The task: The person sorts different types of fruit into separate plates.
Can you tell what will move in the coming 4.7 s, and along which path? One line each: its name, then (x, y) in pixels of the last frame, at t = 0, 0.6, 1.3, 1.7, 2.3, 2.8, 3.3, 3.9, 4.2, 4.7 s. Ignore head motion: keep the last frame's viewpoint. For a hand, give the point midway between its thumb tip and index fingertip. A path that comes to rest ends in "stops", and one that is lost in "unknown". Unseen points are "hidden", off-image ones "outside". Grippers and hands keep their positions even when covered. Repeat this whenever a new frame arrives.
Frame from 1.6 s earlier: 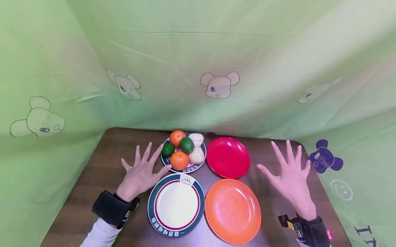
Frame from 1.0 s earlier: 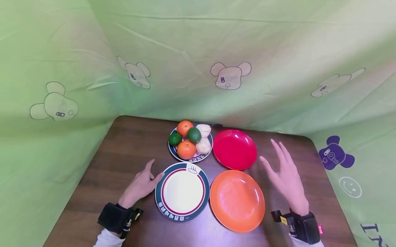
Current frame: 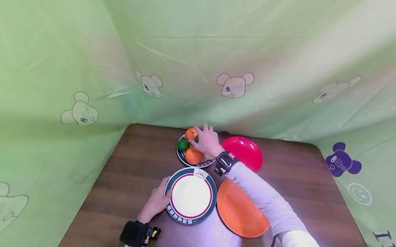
green lime: (197, 140) (193, 139) (185, 185) (186, 197) stops
green lime: (183, 145) (183, 145) (183, 145) (183, 145) hidden hidden hidden (183, 172) (184, 175) (189, 177)
right hand: (192, 133) (187, 138) (174, 196) (172, 186) (163, 133) (174, 148) (168, 147) (176, 181) (177, 185) (187, 180)

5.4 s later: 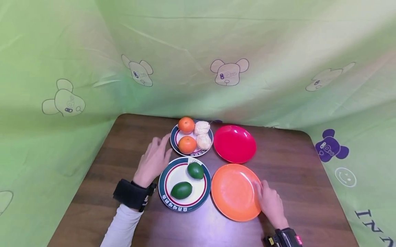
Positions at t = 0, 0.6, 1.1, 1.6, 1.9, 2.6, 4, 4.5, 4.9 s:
white pear: (204, 141) (204, 141) (209, 143) (208, 143) (209, 138) (247, 160) (241, 196) stops
white pear: (202, 128) (202, 128) (202, 128) (202, 128) (202, 128) (202, 128) hidden (208, 135) (223, 130)
left hand: (169, 144) (198, 124) (214, 142) (211, 146) (214, 139) (252, 164) (215, 128) (211, 135) (229, 131)

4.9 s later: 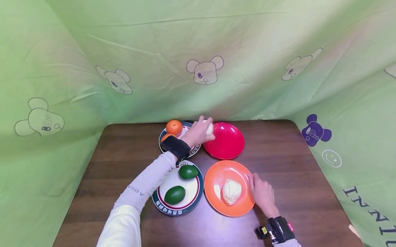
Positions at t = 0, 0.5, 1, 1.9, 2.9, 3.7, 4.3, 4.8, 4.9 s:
white pear: (208, 128) (231, 138) (226, 168) (219, 176) stops
orange: (168, 139) (168, 139) (168, 139) (168, 139) (169, 140) (184, 132) (219, 126) (219, 139) (218, 139)
left hand: (214, 129) (239, 140) (232, 173) (214, 160) (178, 137) (191, 132) (227, 127) (227, 140) (227, 139)
right hand: (252, 182) (252, 182) (252, 181) (251, 147) (240, 140) stops

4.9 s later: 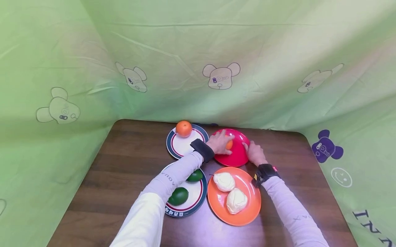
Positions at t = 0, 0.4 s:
left hand: (235, 145) (226, 116)

